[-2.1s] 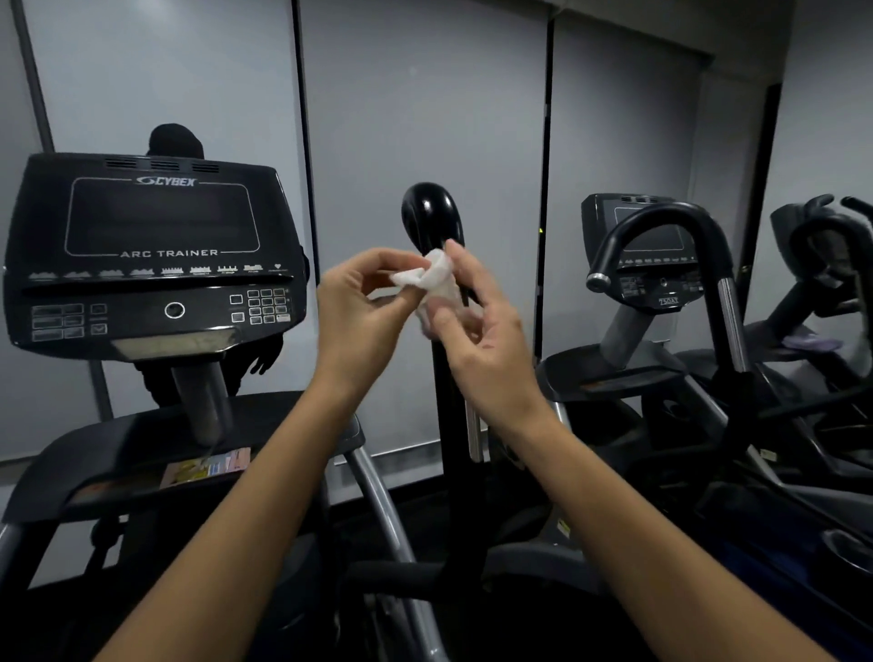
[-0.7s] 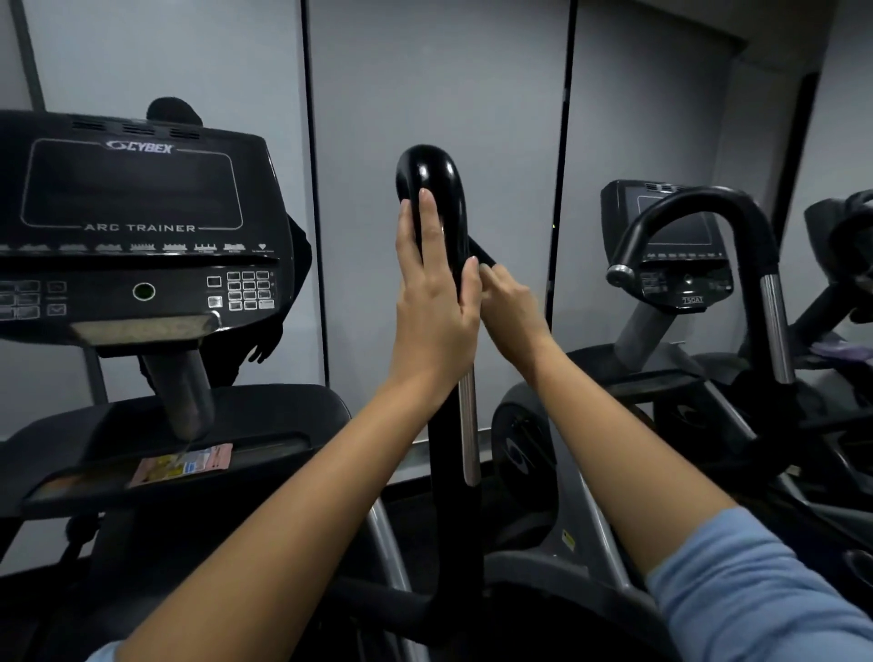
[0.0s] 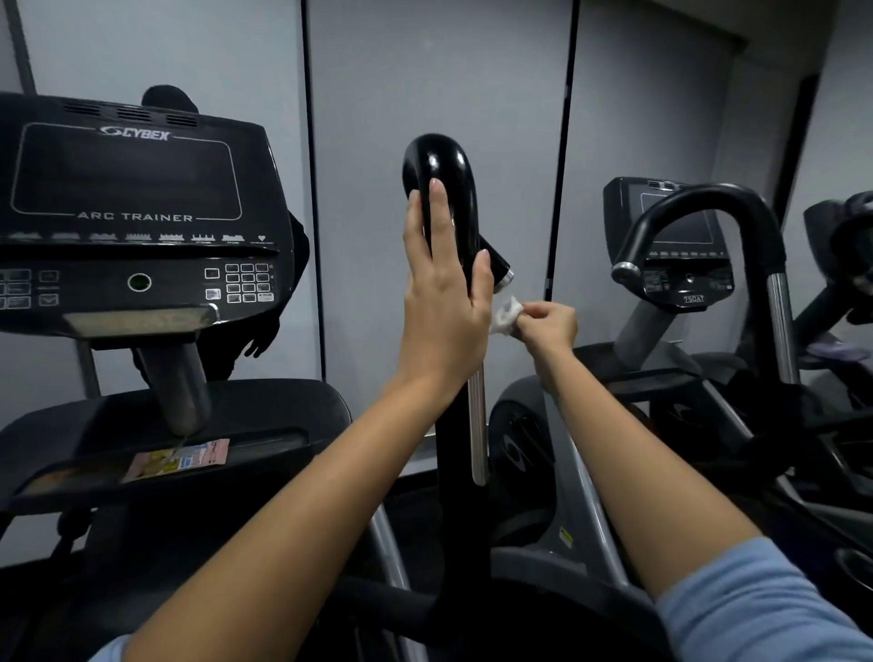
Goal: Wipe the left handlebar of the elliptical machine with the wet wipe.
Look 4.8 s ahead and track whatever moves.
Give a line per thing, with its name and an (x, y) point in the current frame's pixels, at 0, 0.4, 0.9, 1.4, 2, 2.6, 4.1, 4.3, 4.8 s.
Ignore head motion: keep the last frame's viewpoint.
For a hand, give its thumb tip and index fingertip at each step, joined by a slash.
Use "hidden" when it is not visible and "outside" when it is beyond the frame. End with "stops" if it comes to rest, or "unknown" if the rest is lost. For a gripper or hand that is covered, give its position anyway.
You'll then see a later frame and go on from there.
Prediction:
white wet wipe: (505, 315) (503, 302) (500, 261) (511, 286) (436, 245) (434, 243) (436, 199) (409, 152) (443, 221)
left hand: (482, 244)/(434, 174) (482, 244)/(432, 174) (485, 246)/(432, 175) (487, 250)/(432, 178) (500, 383)/(458, 344) (505, 378)/(450, 335) (493, 377)/(441, 329) (492, 381)/(447, 335) (535, 471)/(459, 402)
right hand: (509, 314)/(509, 313) (502, 319)/(497, 308) (523, 277)/(497, 286) (547, 281)/(517, 286) (459, 285)/(441, 271) (453, 278)/(434, 280) (443, 248)/(438, 246) (430, 152)/(440, 162) (458, 240)/(444, 224)

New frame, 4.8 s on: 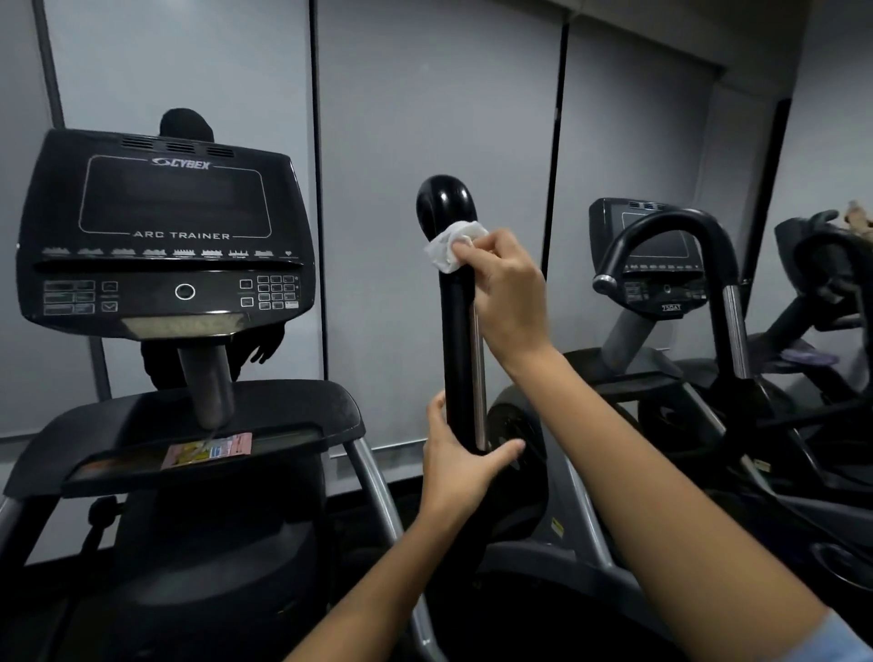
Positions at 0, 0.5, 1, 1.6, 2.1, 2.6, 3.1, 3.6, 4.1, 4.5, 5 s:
white wet wipe: (453, 246) (450, 282) (448, 307) (454, 383) (452, 387) (460, 420) (476, 400) (487, 397) (474, 409) (466, 396) (468, 388)
left hand: (525, 439)/(464, 387) (502, 457)/(475, 421) (491, 475)/(491, 462) (487, 470)/(491, 459) (478, 460)/(491, 461) (489, 470)/(488, 459) (501, 474)/(491, 454) (502, 481)/(492, 474) (479, 465)/(490, 444) (452, 469)/(449, 440) (473, 476)/(480, 446)
right hand: (465, 261)/(454, 248) (478, 315)/(459, 318) (472, 356)/(463, 350) (481, 416)/(458, 406) (480, 426)/(451, 414) (475, 458)/(457, 438) (499, 427)/(484, 409) (488, 420)/(466, 415) (447, 439)/(481, 393) (423, 456)/(448, 396) (425, 459)/(438, 399)

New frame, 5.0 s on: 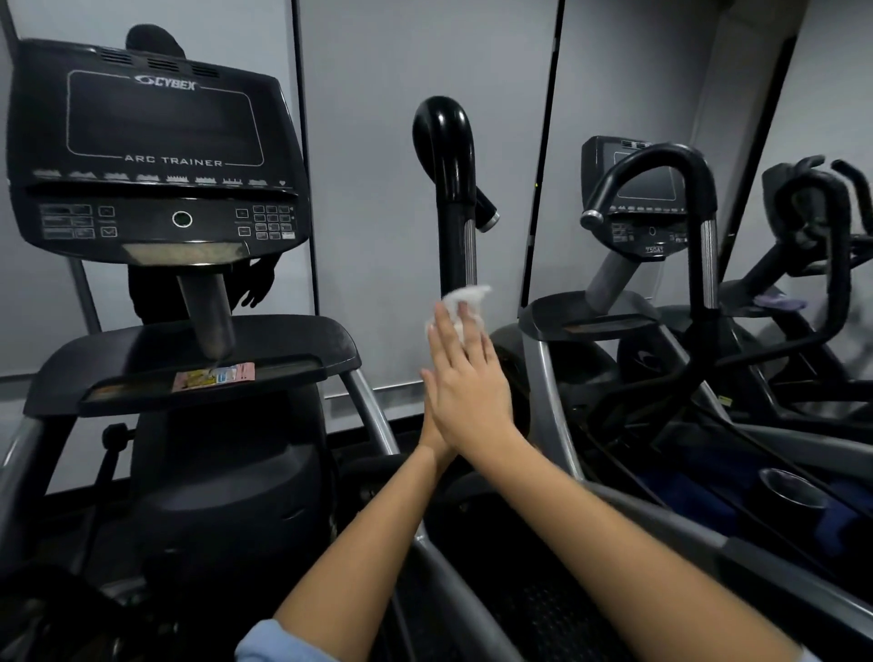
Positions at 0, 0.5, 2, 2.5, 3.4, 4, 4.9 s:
white wet wipe: (462, 303) (460, 294) (463, 400) (463, 414) (463, 411) (461, 397) (461, 424)
left hand: (466, 380)/(472, 357) (464, 383)/(455, 349) (471, 263)/(461, 273) (477, 274)/(449, 273) (474, 281)/(444, 273) (475, 284)/(439, 271) (476, 286)/(435, 273)
right hand: (423, 364)/(435, 313) (432, 342)/(445, 289) (441, 450)/(454, 395) (438, 460)/(455, 405) (446, 451)/(458, 402) (469, 433)/(476, 388) (479, 486)/(469, 418)

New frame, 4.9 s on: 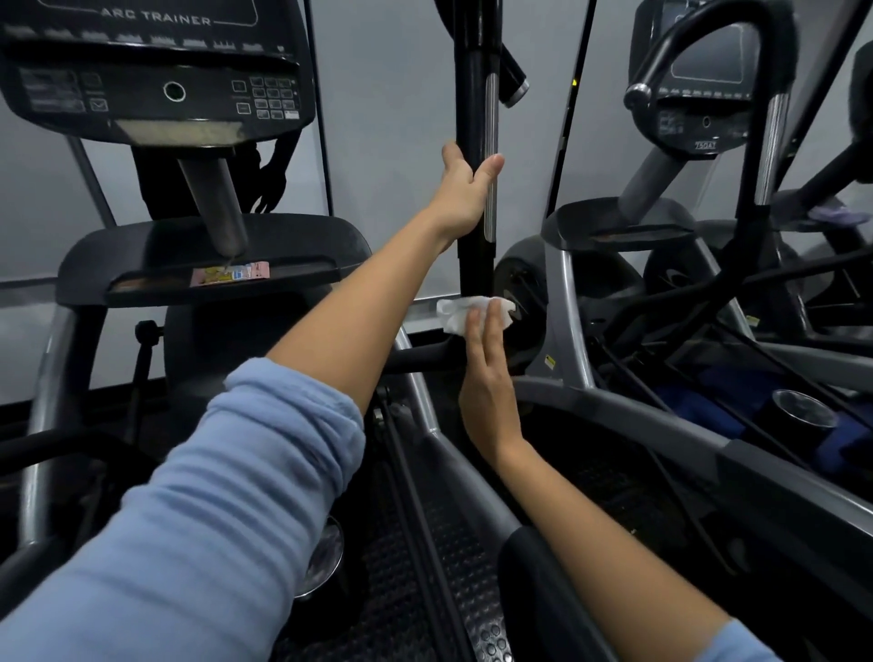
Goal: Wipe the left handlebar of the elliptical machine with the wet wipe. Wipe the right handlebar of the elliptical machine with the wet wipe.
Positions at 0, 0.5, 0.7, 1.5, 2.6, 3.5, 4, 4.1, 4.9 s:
white wet wipe: (473, 314) (472, 299) (473, 305) (474, 286) (190, 413) outside outside outside outside
left hand: (497, 158)/(452, 146) (499, 173)/(450, 162) (499, 179)/(459, 170) (496, 187)/(460, 175) (187, 405)/(180, 401) outside outside outside outside
right hand: (489, 375)/(482, 307) (472, 355)/(460, 298) (470, 362)/(462, 302) (473, 332)/(490, 274) (195, 396)/(194, 388) outside outside outside outside

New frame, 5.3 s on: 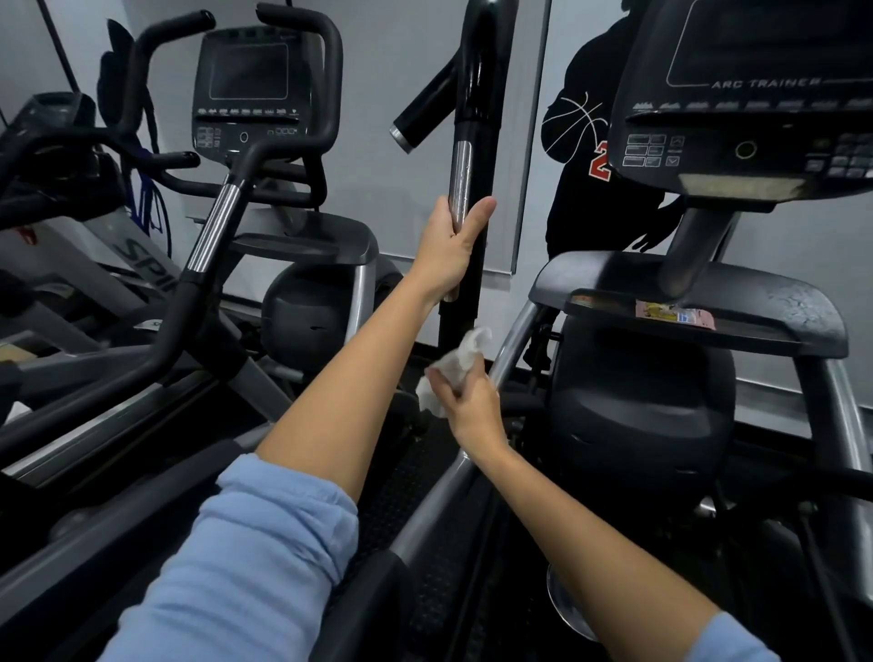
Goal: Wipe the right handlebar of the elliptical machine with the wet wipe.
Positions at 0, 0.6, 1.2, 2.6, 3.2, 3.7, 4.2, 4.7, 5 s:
white wet wipe: (453, 369) (463, 297) (460, 269) (471, 158) (468, 183) (467, 136) (479, 67) (503, 55) (496, 76)
left hand: (495, 194)/(475, 218) (486, 194)/(475, 214) (487, 190)/(479, 214) (493, 310)/(475, 306) (483, 279)/(475, 276) (468, 156)/(449, 129) (454, 24)/(431, 14) (519, 33)/outside (490, 81)/(467, 29)
right hand: (423, 364)/(451, 353) (452, 267)/(450, 286) (443, 248)/(455, 230) (442, 143)/(476, 160) (441, 160)/(471, 176) (474, 68)/(482, 111) (430, 179)/(450, 183) (444, 198)/(454, 202) (465, 193)/(454, 202)

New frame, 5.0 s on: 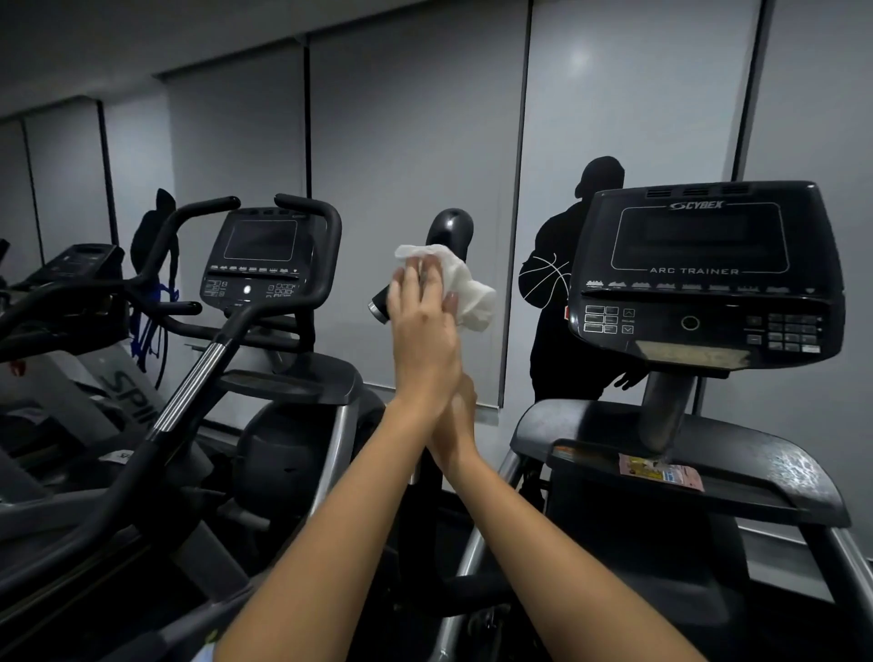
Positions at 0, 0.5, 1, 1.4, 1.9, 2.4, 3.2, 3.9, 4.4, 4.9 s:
white wet wipe: (452, 284) (445, 248) (452, 242) (458, 258) (454, 228) (464, 272) (463, 227) (451, 212) (449, 190) (459, 203)
left hand: (446, 289)/(427, 250) (428, 221)/(451, 211) (429, 213)/(447, 206) (468, 240)/(454, 216) (439, 215)/(451, 205) (436, 249)/(465, 245) (471, 229)/(469, 222) (431, 210)/(452, 202) (433, 195)/(450, 181) (444, 203)/(452, 197)
right hand: (429, 372)/(417, 383) (403, 367)/(414, 373) (406, 365)/(419, 374) (396, 312)/(425, 304) (406, 318)/(420, 317) (408, 314)/(411, 318) (406, 317)/(424, 319) (404, 316)/(422, 317) (406, 316)/(425, 317) (410, 317)/(428, 321)

